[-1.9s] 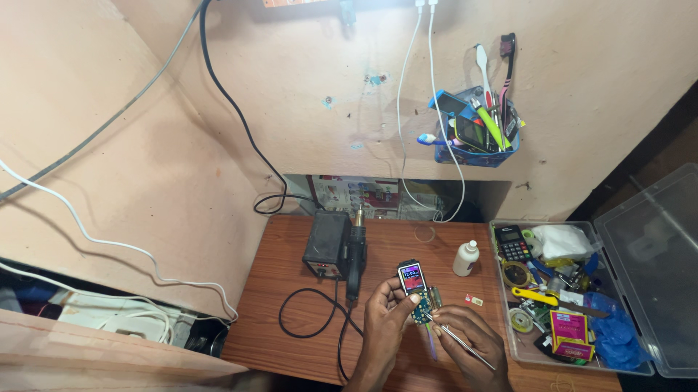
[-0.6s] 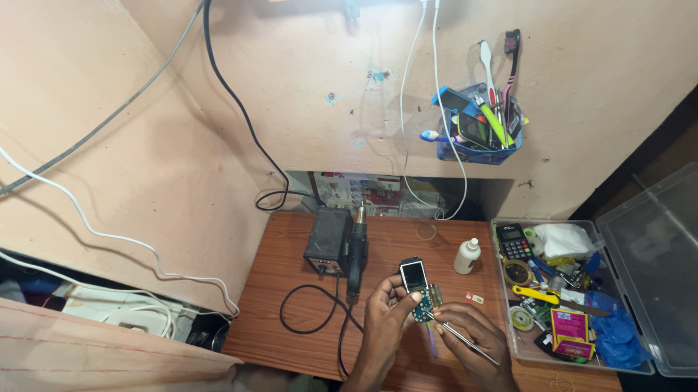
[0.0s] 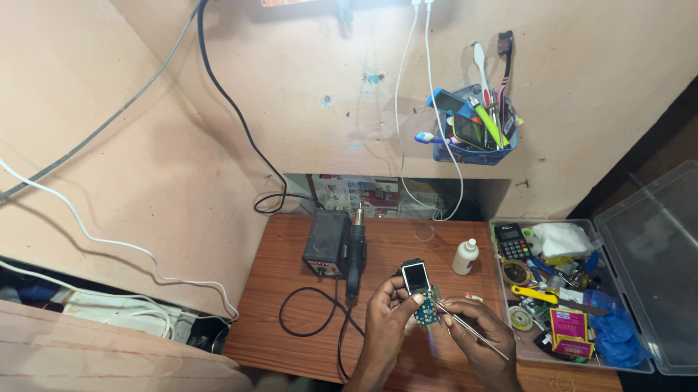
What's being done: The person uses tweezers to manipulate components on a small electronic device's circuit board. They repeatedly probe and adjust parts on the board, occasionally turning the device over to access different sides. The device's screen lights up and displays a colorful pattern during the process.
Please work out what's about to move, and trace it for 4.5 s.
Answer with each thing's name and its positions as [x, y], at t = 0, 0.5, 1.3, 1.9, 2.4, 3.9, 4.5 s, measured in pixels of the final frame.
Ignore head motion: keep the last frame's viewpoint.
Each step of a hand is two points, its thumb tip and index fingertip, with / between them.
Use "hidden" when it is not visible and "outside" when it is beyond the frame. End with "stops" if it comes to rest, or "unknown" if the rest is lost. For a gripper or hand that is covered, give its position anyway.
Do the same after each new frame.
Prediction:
metal tweezers: [472, 331] [470, 333] [470, 336] [466, 342] [460, 339] [452, 334] [467, 332]
right hand: [447, 323]/[448, 306] [447, 324]/[446, 308] [444, 329]/[444, 311] [436, 332]/[437, 315] [433, 329]/[432, 312] [427, 326]/[427, 311] [440, 322]/[444, 307]

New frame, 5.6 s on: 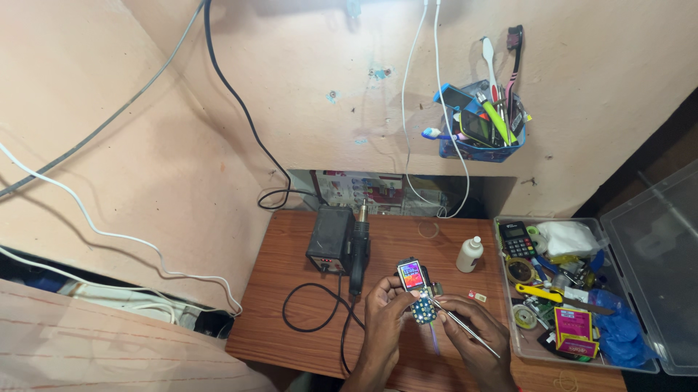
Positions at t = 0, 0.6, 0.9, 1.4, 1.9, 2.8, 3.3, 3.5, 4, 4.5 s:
metal tweezers: [467, 329] [471, 344] [466, 347] [463, 344] [462, 343] [469, 339] [468, 328] [466, 325] [463, 325] [471, 325]
right hand: [442, 320]/[442, 304] [442, 335]/[438, 319] [437, 338]/[433, 324] [434, 337]/[432, 322] [434, 335]/[432, 322] [437, 331]/[438, 318] [442, 317]/[443, 303] stops

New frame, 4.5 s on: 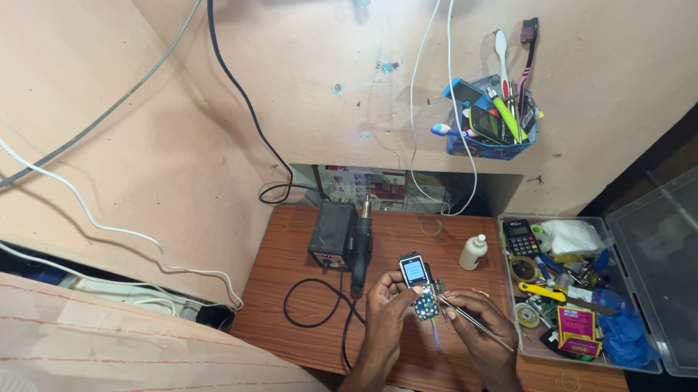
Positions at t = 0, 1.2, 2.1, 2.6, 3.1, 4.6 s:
metal tweezers: [478, 324] [474, 341] [476, 337] [475, 320] [475, 322] [477, 328]
right hand: [449, 314]/[450, 299] [443, 331]/[441, 316] [443, 328]/[444, 315] [451, 312]/[451, 295] [449, 312]/[449, 294] [451, 317]/[451, 302]

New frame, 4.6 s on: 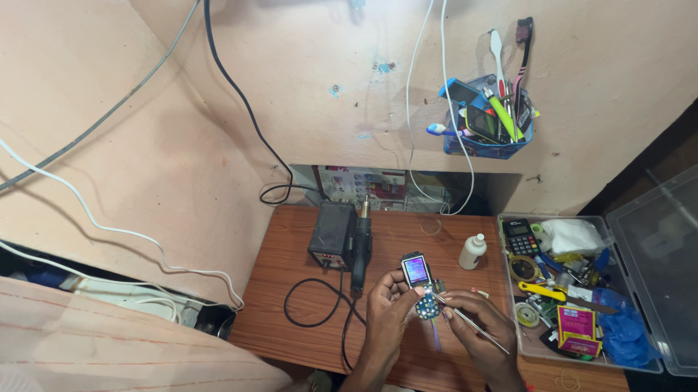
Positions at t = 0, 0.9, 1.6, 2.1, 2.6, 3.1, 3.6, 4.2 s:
metal tweezers: [474, 326] [473, 339] [474, 342] [473, 342] [471, 343] [471, 343] [471, 343] [472, 336]
right hand: [448, 315]/[448, 300] [441, 330]/[441, 317] [445, 333]/[440, 319] [445, 334]/[440, 319] [444, 333]/[440, 317] [443, 332]/[438, 317] [443, 332]/[438, 317] [442, 328]/[442, 313]

